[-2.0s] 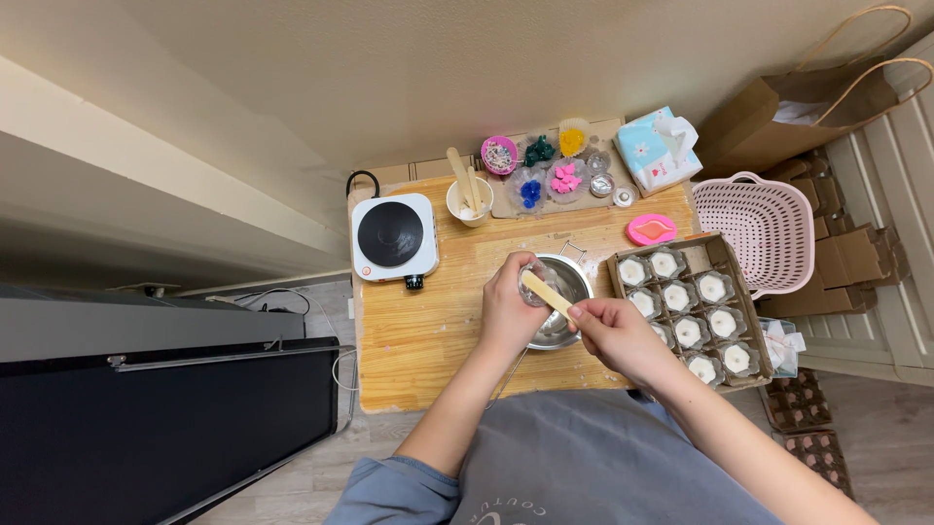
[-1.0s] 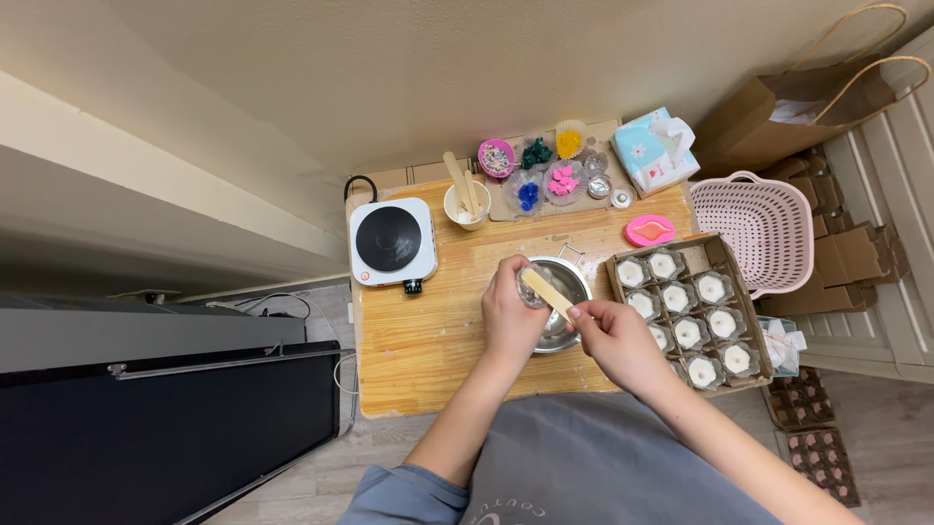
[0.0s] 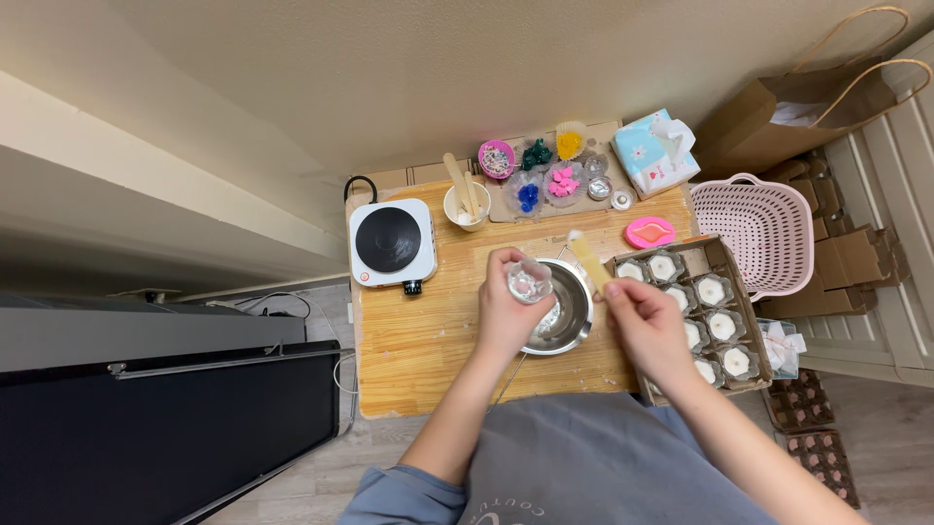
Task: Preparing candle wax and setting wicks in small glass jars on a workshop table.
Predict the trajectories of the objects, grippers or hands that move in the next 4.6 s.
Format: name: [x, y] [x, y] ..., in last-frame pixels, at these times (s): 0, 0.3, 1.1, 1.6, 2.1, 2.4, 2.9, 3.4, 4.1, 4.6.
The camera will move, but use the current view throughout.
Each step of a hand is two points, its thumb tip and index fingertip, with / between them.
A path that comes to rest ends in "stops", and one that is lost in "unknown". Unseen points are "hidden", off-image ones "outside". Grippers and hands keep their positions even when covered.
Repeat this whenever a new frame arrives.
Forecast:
flat wooden craft stick: [590, 262] [568, 296] [567, 296] [549, 316] [548, 314] [552, 316] [555, 329] [560, 329] [568, 314] [559, 311]
small faceted glass jar: [528, 280] [514, 287] [540, 304] [534, 312] [529, 306] [533, 311] [536, 327] [534, 320] [530, 308] [534, 308]
left hand: [554, 292]/[522, 259] [544, 297]/[517, 266] [538, 319]/[547, 279] [527, 326]/[542, 288] [542, 326]/[538, 289] [541, 334]/[544, 293] [538, 356]/[555, 316] [536, 348]/[549, 305] [537, 332]/[538, 289] [545, 330]/[541, 288]
right hand: [610, 291]/[597, 301] [593, 314]/[598, 306] [629, 323]/[610, 295] [583, 326]/[586, 315] [577, 324]/[580, 313] [583, 327]/[585, 311] [586, 338]/[589, 325] [590, 336]/[596, 327] [611, 326]/[601, 327] [600, 322]/[589, 324]

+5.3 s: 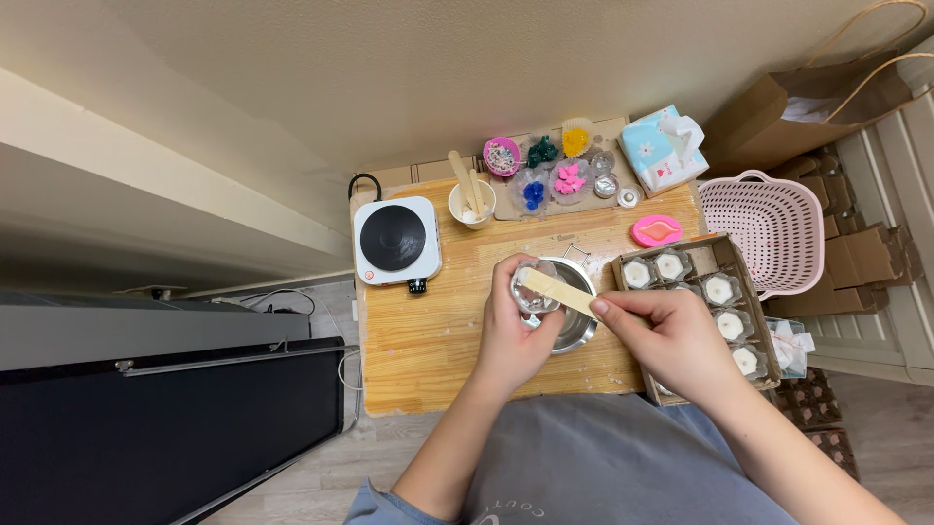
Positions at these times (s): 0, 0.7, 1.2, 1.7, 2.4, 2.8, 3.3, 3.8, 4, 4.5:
flat wooden craft stick: [559, 292] [572, 301] [570, 310] [600, 283] [582, 298] [578, 300] [580, 302] [593, 283] [575, 291] [571, 297]
small faceted glass jar: [534, 289] [547, 293] [545, 296] [544, 291] [540, 288] [527, 291] [520, 286] [528, 294] [541, 301] [542, 310]
left hand: [562, 305]/[532, 261] [565, 315]/[545, 261] [568, 317]/[543, 266] [548, 311]/[538, 259] [548, 314]/[541, 273] [538, 311]/[530, 277] [529, 308]/[523, 272] [537, 313]/[539, 273] [546, 321]/[548, 279] [542, 329]/[551, 292]
right hand: [601, 311]/[599, 306] [610, 313]/[616, 306] [612, 320]/[597, 323] [640, 302]/[629, 299] [607, 307]/[612, 302] [605, 320]/[608, 312] [612, 325]/[619, 318] [631, 298]/[636, 297] [617, 305]/[620, 297] [613, 317]/[606, 295]

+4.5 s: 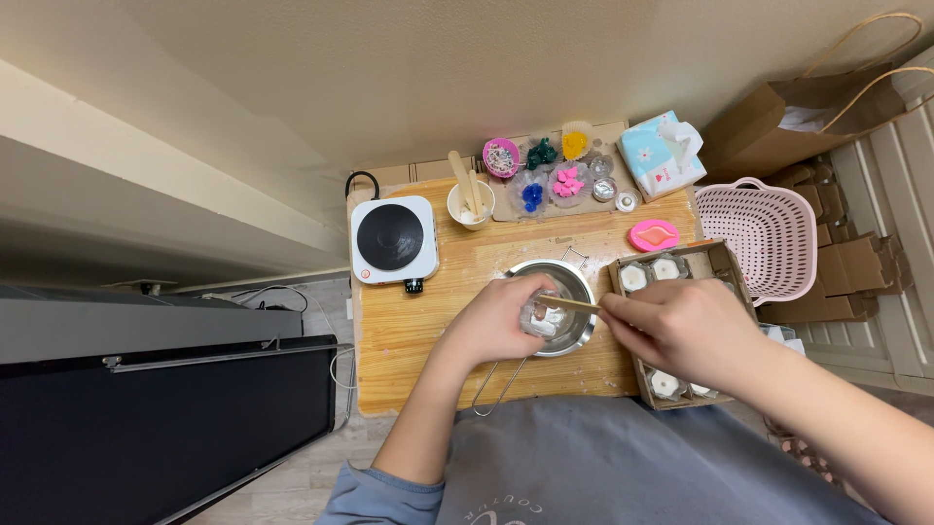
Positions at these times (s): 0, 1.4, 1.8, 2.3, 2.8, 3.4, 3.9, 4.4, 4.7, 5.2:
flat wooden craft stick: [572, 303] [588, 315] [573, 325] [602, 307] [589, 331] [605, 334] [647, 306] [727, 297] stops
small faceted glass jar: [543, 315] [531, 313] [538, 319] [533, 313] [549, 327] [568, 340] [599, 325] [705, 288] [722, 261] [709, 260]
left hand: [542, 334]/[552, 297] [527, 335]/[536, 295] [535, 339]/[546, 299] [542, 345]/[547, 305] [553, 360]/[549, 325] [562, 362]/[583, 318] [592, 349]/[589, 301] [677, 307]/[666, 264] [681, 283]/[683, 243] [670, 288]/[665, 246]
right hand: [614, 324]/[608, 302] [630, 328]/[628, 312] [606, 336]/[603, 323] [642, 313]/[640, 311] [623, 347]/[616, 326] [650, 346]/[644, 336] [693, 307]/[678, 315] [759, 322]/[741, 330] [754, 326]/[738, 329] [747, 319]/[734, 321]

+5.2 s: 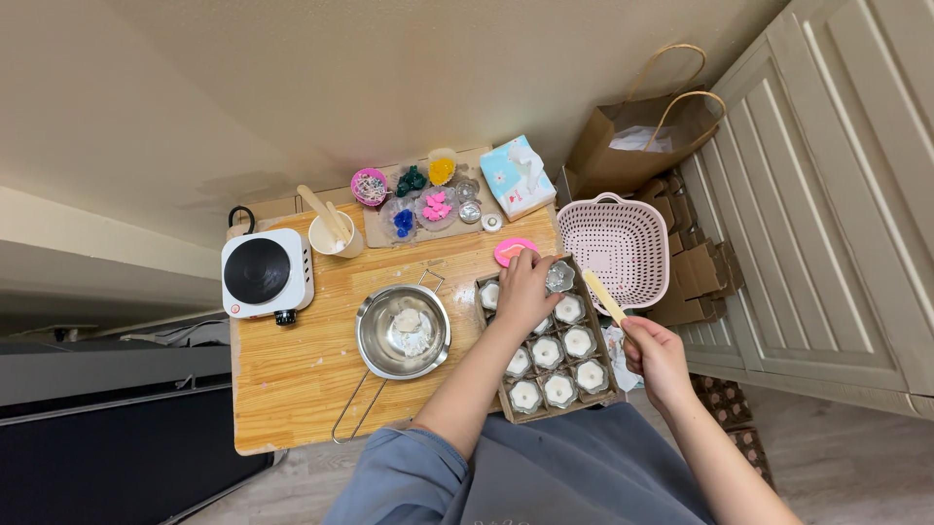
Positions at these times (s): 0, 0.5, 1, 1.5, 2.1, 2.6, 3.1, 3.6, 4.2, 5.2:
flat wooden craft stick: [606, 298] [605, 293] [602, 291] [589, 279] [495, 299] [458, 352] [458, 358] [445, 362] [449, 348] [453, 354]
small faceted glass jar with white wax: [529, 286] [529, 286] [527, 285] [524, 291] [411, 344] [376, 357] [382, 362] [390, 361] [378, 352] [389, 367]
left hand: [559, 299]/[551, 259] [524, 306]/[530, 271] [512, 293]/[524, 279] [532, 310]/[529, 269] [475, 345]/[455, 312] [436, 351]/[423, 322] [426, 351]/[424, 330] [420, 356]/[429, 335] [424, 349]/[422, 320] [419, 358]/[429, 346]
right hand: [628, 323]/[617, 326] [628, 316]/[616, 318] [625, 316]/[614, 320] [611, 305]/[601, 311] [526, 325]/[517, 323] [479, 365]/[502, 366] [480, 365]/[500, 392] [466, 371]/[486, 384] [460, 347]/[475, 376] [458, 355]/[493, 372]

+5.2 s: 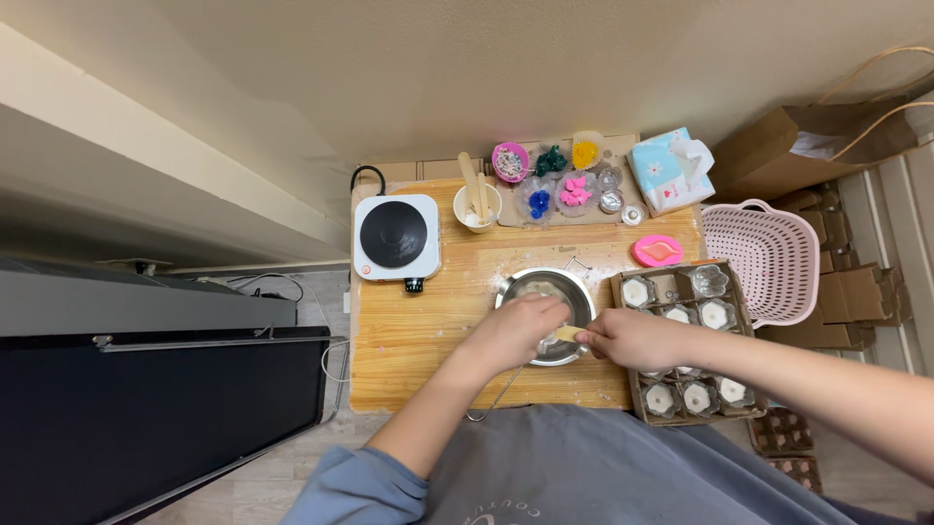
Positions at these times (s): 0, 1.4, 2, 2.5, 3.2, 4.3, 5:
flat wooden craft stick: [568, 334] [568, 315] [560, 312] [565, 335] [562, 319] [555, 305] [549, 307]
small faceted glass jar with white wax: [549, 334] [546, 325] [538, 315] [547, 336] [549, 324] [543, 317] [537, 317]
left hand: [538, 332]/[555, 322] [548, 319]/[559, 304] [529, 311]/[544, 294] [540, 335]/[554, 320] [541, 322]/[555, 304] [524, 316]/[546, 302] [519, 321]/[542, 313]
right hand: [575, 336]/[607, 358] [579, 312]/[604, 318] [574, 316]/[599, 341] [571, 341]/[601, 363] [558, 326]/[589, 343] [552, 318]/[571, 317] [570, 319]/[575, 308]

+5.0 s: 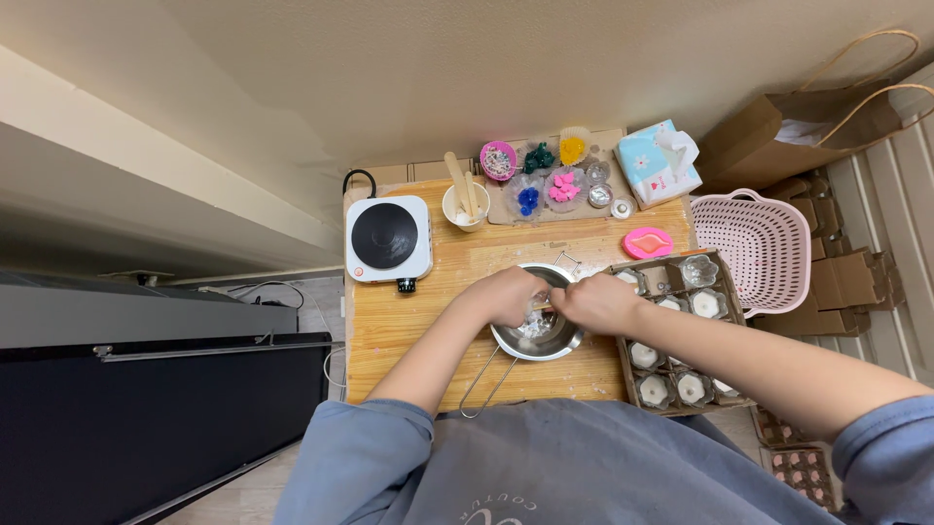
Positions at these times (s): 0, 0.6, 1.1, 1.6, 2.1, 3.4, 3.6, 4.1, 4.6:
flat wooden craft stick: [546, 298] [546, 298] [553, 295] [560, 287] [549, 277] [548, 296] [550, 295] [556, 292] [563, 289]
small faceted glass jar with white wax: [534, 308] [530, 306] [527, 308] [522, 294] [525, 289] [529, 311] [529, 310] [525, 305] [530, 295]
left hand: [516, 312]/[539, 303] [515, 306]/[529, 300] [505, 303]/[525, 294] [526, 315]/[527, 281] [531, 299]/[526, 269] [512, 317]/[530, 296] [512, 312]/[524, 300] [520, 292]/[526, 289] [532, 312]/[535, 274]
right hand: [567, 310]/[572, 298] [575, 309]/[569, 294] [565, 305]/[583, 292] [575, 294]/[597, 298] [576, 291]/[588, 288] [588, 306]/[585, 297] [578, 306]/[580, 295] [583, 304]/[582, 294] [586, 300]/[595, 298]

